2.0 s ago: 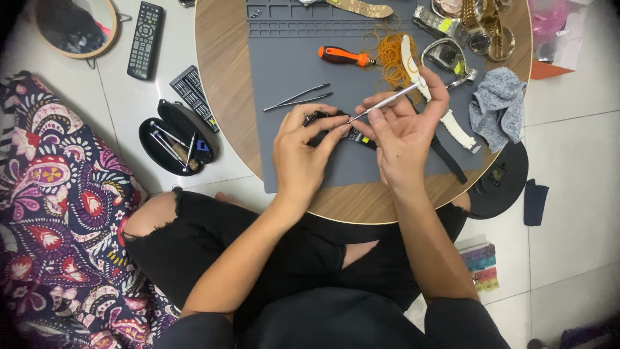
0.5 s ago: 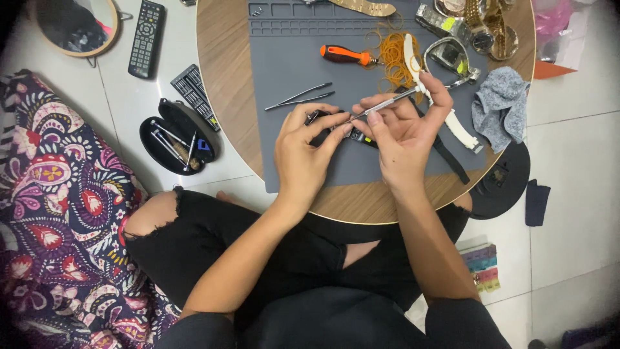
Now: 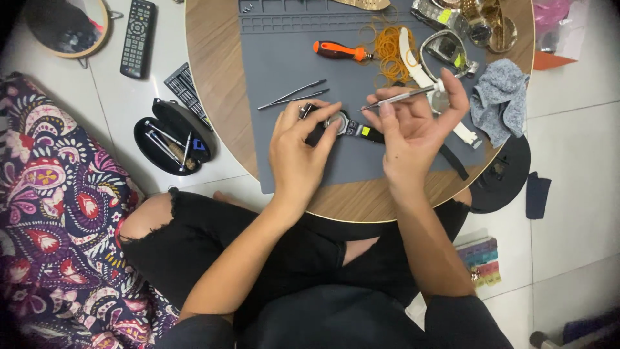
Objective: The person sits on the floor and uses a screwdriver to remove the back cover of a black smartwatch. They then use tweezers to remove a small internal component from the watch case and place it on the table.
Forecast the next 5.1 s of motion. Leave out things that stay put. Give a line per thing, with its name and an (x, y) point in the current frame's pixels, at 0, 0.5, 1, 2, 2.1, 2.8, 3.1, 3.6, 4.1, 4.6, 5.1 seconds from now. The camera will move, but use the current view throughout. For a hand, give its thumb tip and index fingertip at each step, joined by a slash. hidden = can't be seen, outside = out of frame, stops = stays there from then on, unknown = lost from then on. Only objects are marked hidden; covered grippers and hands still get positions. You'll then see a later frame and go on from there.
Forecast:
thin silver precision screwdriver: (398, 98) (383, 105) (382, 105) (373, 111) stops
right hand: (382, 104)/(437, 77) (368, 114)/(413, 87) (368, 113)/(409, 88) (363, 117)/(393, 97) (360, 117)/(389, 98) (364, 115)/(390, 95) (363, 118)/(389, 94) (360, 115)/(388, 90) (365, 117)/(391, 91) (357, 115)/(384, 89) (359, 119)/(385, 93)

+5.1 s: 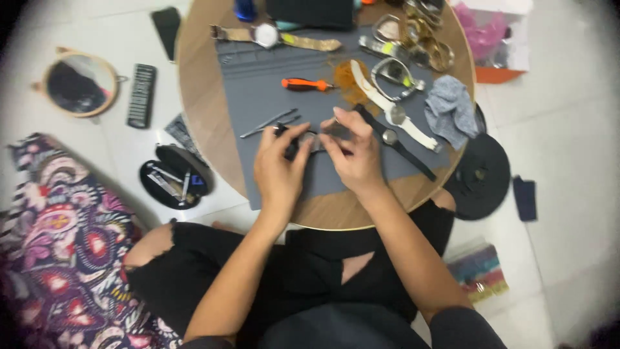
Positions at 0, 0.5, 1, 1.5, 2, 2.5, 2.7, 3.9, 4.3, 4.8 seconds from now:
thin silver precision screwdriver: (328, 128) (329, 126) hidden hidden hidden hidden (335, 103) (286, 61) stops
black smartwatch with yellow tag: (309, 142) (307, 143) (312, 144) (311, 144) (310, 148) (308, 155) (307, 157) (411, 101) (430, 73) (387, 88)
left hand: (309, 144)/(308, 127) (309, 145)/(308, 128) (311, 146)/(310, 127) (312, 146)/(310, 128) (312, 146)/(310, 127) (310, 150)/(309, 135) (308, 152)/(306, 133) (397, 119)/(415, 107) (407, 75)/(407, 73) (391, 78)/(390, 60)
right hand: (323, 136)/(338, 111) (321, 133)/(336, 108) (321, 138)/(329, 112) (318, 137)/(327, 113) (321, 138)/(335, 110) (325, 143)/(343, 113) (325, 126)/(341, 82) (419, 131)/(402, 122) (429, 120)/(426, 98) (380, 120)/(400, 75)

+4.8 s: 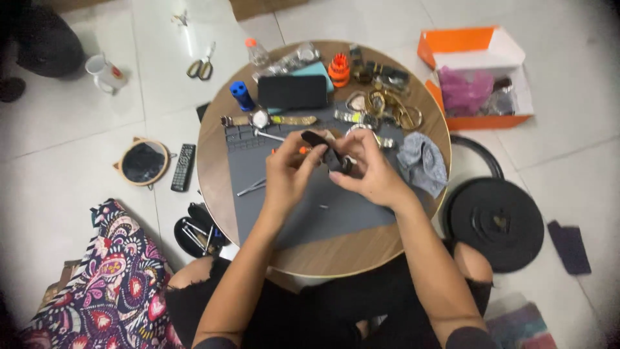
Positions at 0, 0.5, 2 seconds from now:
black smartwatch with yellow tag: (328, 155) (363, 146) (341, 182)
left hand: (325, 149)/(321, 136) (333, 160)/(320, 135) (335, 181)/(331, 174)
right hand: (331, 179)/(344, 143) (361, 157)/(358, 136) (333, 188)/(336, 188)

